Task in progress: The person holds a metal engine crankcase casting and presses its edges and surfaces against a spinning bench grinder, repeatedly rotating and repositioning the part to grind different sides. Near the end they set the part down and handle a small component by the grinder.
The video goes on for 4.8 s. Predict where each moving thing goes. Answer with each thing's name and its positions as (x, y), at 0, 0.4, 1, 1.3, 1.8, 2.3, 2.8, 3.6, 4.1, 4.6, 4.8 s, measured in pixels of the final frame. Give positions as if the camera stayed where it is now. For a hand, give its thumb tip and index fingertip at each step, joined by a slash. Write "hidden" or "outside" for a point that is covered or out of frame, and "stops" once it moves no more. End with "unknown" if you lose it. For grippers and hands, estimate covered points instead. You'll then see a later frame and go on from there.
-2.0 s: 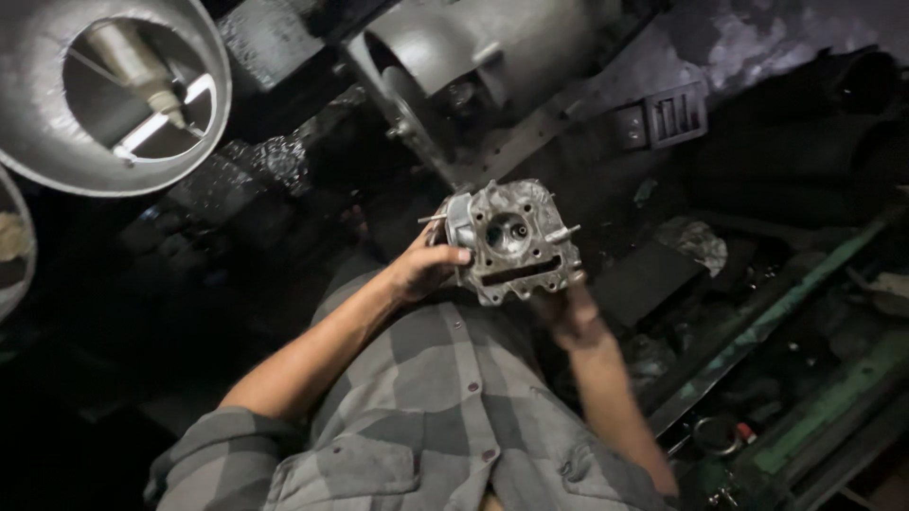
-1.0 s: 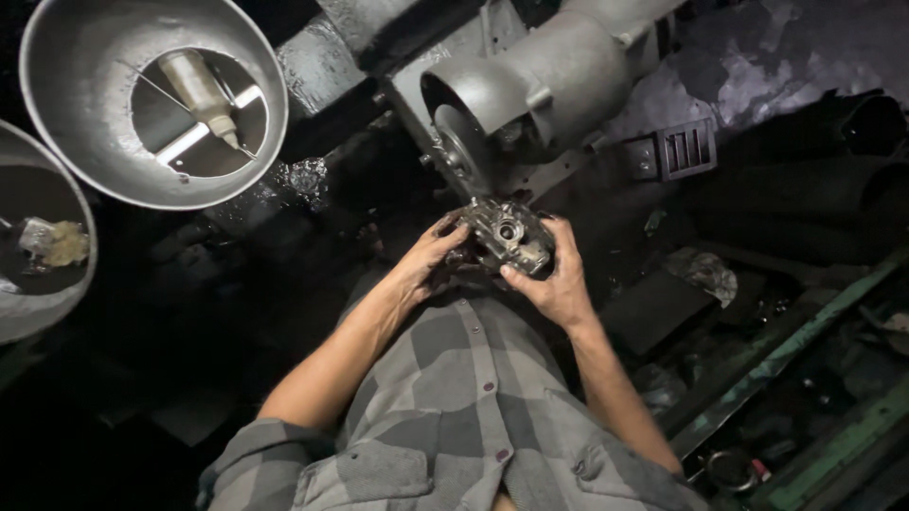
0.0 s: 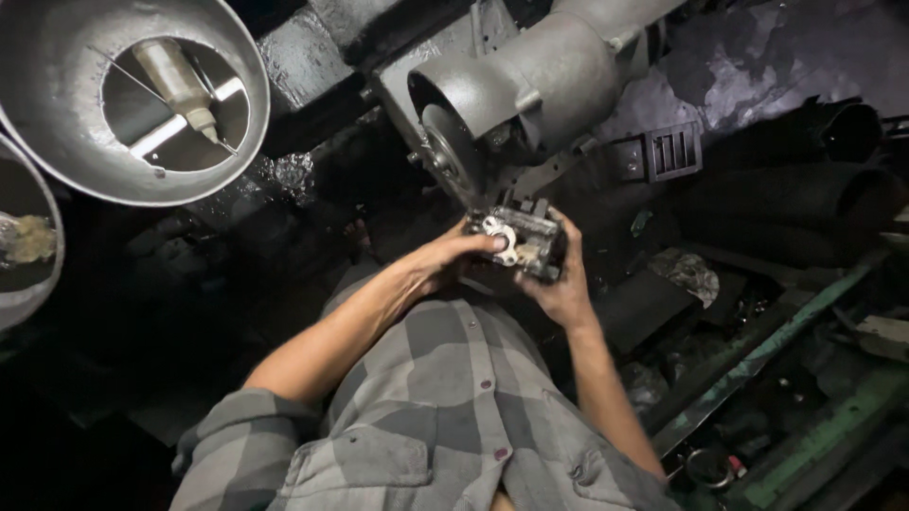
metal engine casting: (517, 241) (512, 230) (517, 243) (520, 242) (500, 233) (520, 245) (501, 235) (506, 218) (489, 266) (498, 273) (528, 281)
left hand: (500, 244)/(509, 219) (490, 220)/(511, 220) (494, 224)/(531, 227) (490, 218)/(530, 226) (473, 207)/(516, 215) (491, 223)/(520, 225) (491, 248)/(491, 201) (488, 213)/(495, 199) (449, 290)/(479, 222) (464, 313)/(481, 246) (462, 313)/(483, 251)
right hand: (509, 275)/(552, 205) (499, 258)/(542, 203) (518, 276)/(546, 210) (511, 270)/(538, 211) (493, 255)/(521, 199) (513, 276)/(552, 222) (498, 264)/(531, 214) (503, 241)/(543, 191) (496, 302)/(503, 262) (555, 273)/(517, 255) (579, 286)/(542, 255)

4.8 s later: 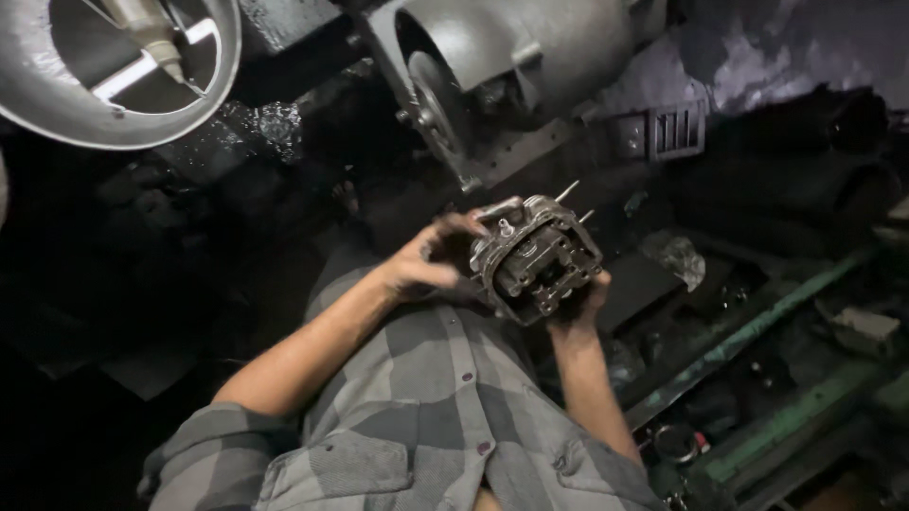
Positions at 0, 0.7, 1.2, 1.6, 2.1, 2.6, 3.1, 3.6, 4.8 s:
metal engine casting: (535, 260) (517, 223) (478, 201) (478, 195) (473, 192) (487, 212) (510, 219) (484, 204) (532, 210)
left hand: (462, 292)/(488, 224) (492, 205)/(504, 190) (460, 182)/(479, 193) (461, 177)/(480, 183) (458, 184)/(479, 198) (449, 200)/(449, 186) (480, 191)/(502, 173) (463, 168)/(487, 166) (483, 188)/(496, 176)
right hand: (590, 268)/(551, 232) (536, 239)/(559, 199) (510, 195)/(514, 172) (509, 181)/(505, 156) (502, 172)/(497, 149) (512, 195)/(501, 170) (529, 245)/(553, 194) (524, 211)/(517, 185) (559, 224)/(570, 182)

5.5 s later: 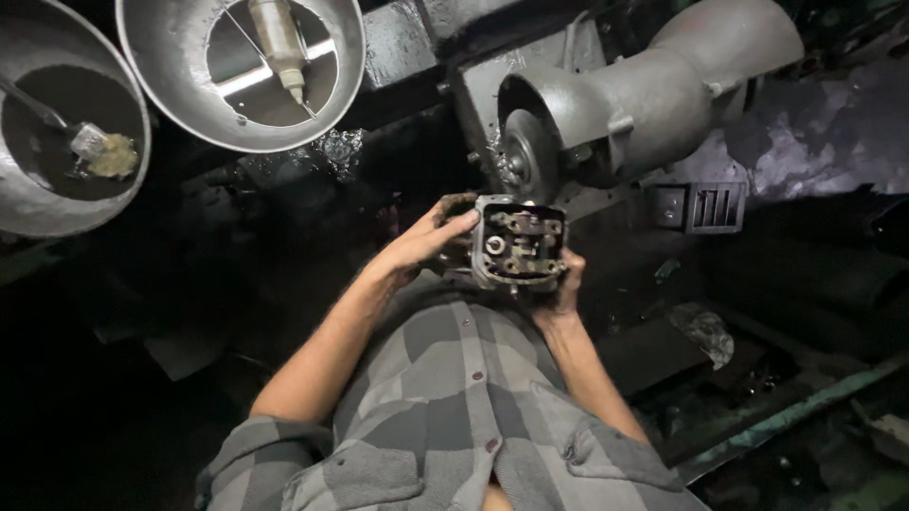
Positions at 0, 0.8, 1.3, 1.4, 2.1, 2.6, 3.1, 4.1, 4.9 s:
metal engine casting: (517, 246) (541, 241) (541, 244) (532, 240) (560, 268) (554, 240) (504, 224) (567, 261) (563, 258)
left hand: (472, 216)/(474, 206) (505, 212)/(519, 206) (517, 221)/(535, 213) (508, 211)/(531, 217) (547, 272)/(556, 235) (543, 237)/(552, 223) (505, 231)/(511, 210) (527, 251)/(574, 225) (529, 243)/(569, 216)
right hand: (566, 243)/(521, 225) (587, 236)/(557, 222) (569, 235)/(570, 217) (564, 228)/(562, 216) (613, 216)/(574, 236) (584, 240)/(585, 216) (535, 213)/(519, 207) (561, 277)/(612, 250) (558, 275)/(607, 247)

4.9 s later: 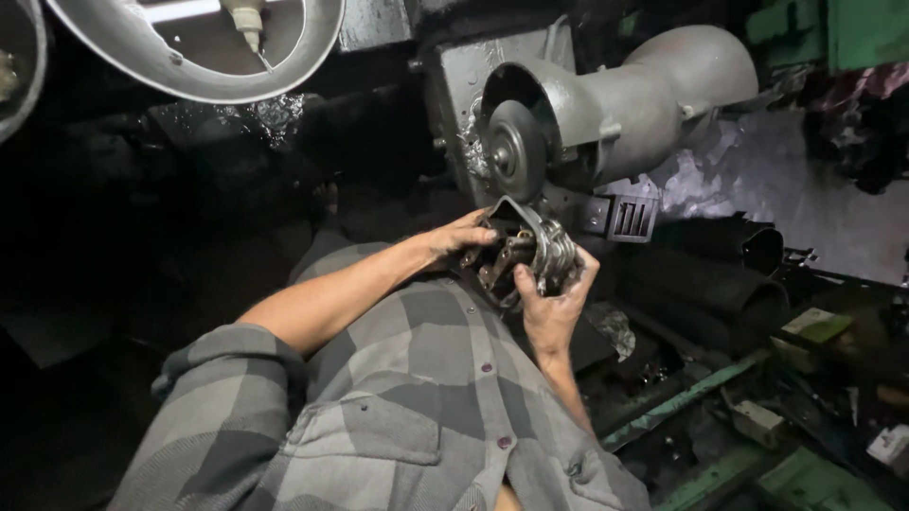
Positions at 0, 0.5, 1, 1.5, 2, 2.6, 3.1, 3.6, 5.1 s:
metal engine casting: (523, 253) (500, 227) (515, 265) (535, 245) (481, 220) (532, 263) (505, 239) (514, 261) (508, 246)
left hand: (495, 236)/(529, 213) (482, 209)/(505, 196) (489, 271)/(490, 218) (504, 240)/(522, 219) (468, 216)/(481, 214) (494, 264)/(509, 220) (480, 219)/(495, 213) (500, 242)/(513, 227) (480, 213)/(507, 214)
right hand: (517, 269)/(564, 246) (500, 231)/(535, 207) (555, 251)/(531, 228) (550, 278)/(575, 239) (513, 225)/(514, 196) (551, 288)/(569, 238) (520, 238)/(529, 212) (587, 272)/(558, 235) (512, 257)/(535, 216)

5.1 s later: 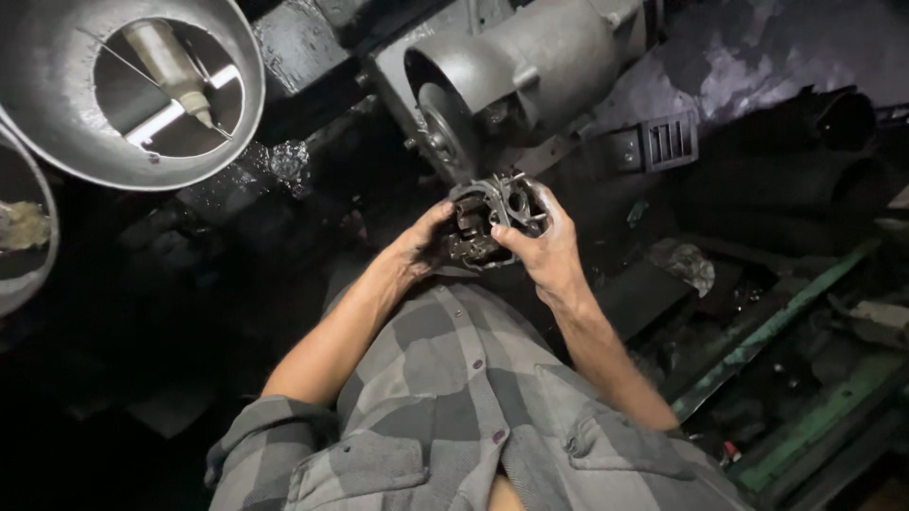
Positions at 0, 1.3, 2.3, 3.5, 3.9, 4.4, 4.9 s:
metal engine casting: (493, 221) (499, 248) (478, 238) (433, 280) (399, 296) (92, 399) (65, 469)
paintbrush with pale bristles: (11, 224) (11, 224) (11, 224) (11, 224) (11, 224) (11, 224) outside
left hand: (453, 200)/(488, 190) (475, 248)/(488, 211) (453, 196)/(481, 212) (294, 241)/(330, 228) (320, 394)/(300, 328) (47, 400)/(92, 332) outside
right hand: (494, 232)/(508, 184) (559, 239)/(541, 200) (492, 245)/(515, 218) (465, 302)/(439, 271) (431, 324)/(436, 275) (63, 450)/(20, 388) outside

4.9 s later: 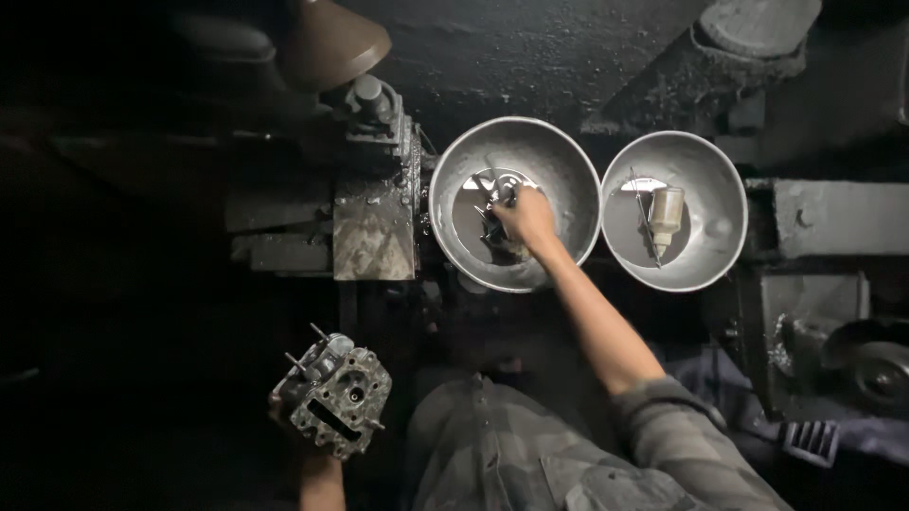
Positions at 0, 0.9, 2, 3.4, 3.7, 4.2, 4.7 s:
metal engine casting: (334, 396) (512, 224) (620, 98) (409, 418) (459, 378) (504, 285) hidden
paintbrush with pale bristles: (503, 213) (610, 191) (537, 259) stops
left hand: (254, 393)/(282, 356) (466, 179)/(510, 184) (527, 279)/outside (387, 391)/(409, 368) (476, 353)/(453, 349) (528, 298)/(525, 262) (521, 304)/(517, 277)
right hand: (489, 199)/(510, 189) (602, 190)/(624, 184) (552, 297)/(548, 263) (584, 434)/(584, 416) (593, 489)/(602, 475) outside outside

